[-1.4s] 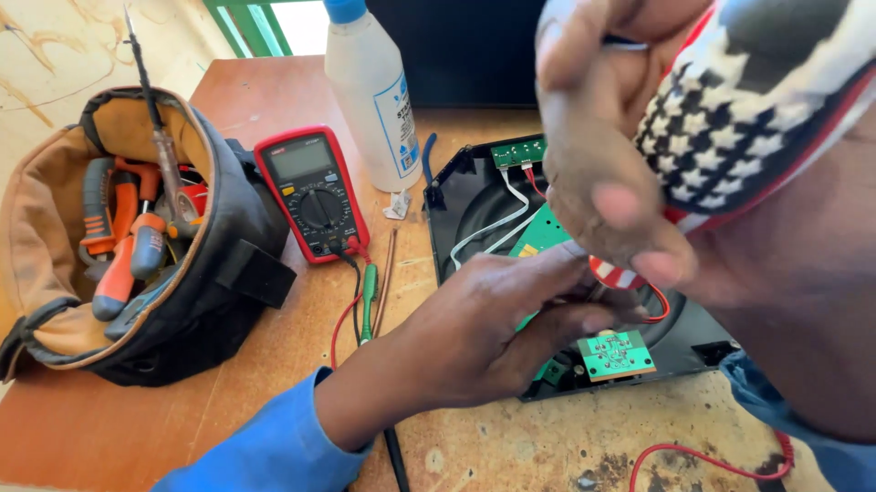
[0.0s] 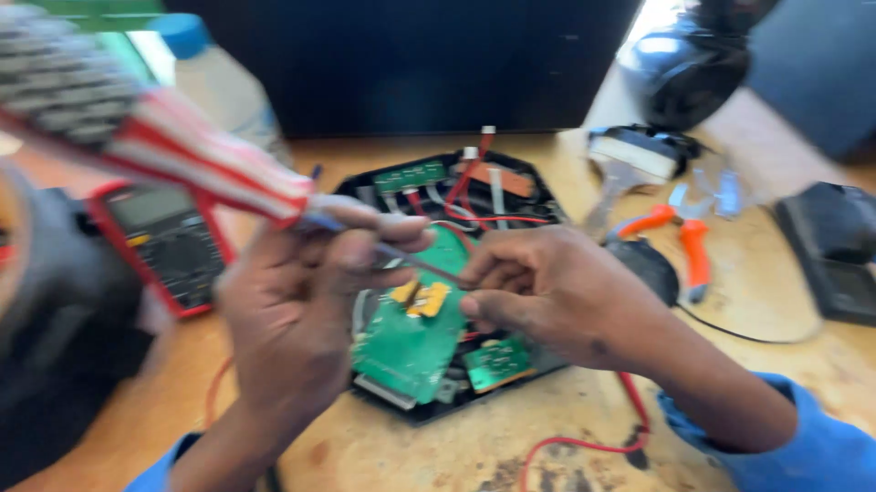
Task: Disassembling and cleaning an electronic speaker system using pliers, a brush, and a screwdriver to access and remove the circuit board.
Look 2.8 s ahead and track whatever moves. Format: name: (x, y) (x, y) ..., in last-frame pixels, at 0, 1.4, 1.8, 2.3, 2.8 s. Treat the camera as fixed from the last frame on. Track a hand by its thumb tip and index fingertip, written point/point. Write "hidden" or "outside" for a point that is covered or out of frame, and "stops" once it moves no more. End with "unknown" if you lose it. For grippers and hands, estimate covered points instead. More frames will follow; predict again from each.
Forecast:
stars-and-stripes screwdriver: (219, 167) (384, 211) (395, 204) (401, 201) (406, 172)
large green circuit board: (413, 317) (446, 301) (457, 303) (453, 298) (410, 265)
left hand: (364, 234)/(371, 221) (470, 356)/(402, 234) (467, 355)/(408, 251) (461, 344)/(397, 225) (427, 292)/(373, 212)
right hand: (462, 310)/(463, 300) (443, 250)/(491, 257) (476, 247)/(495, 259) (490, 245)/(483, 253) (488, 204)/(520, 218)

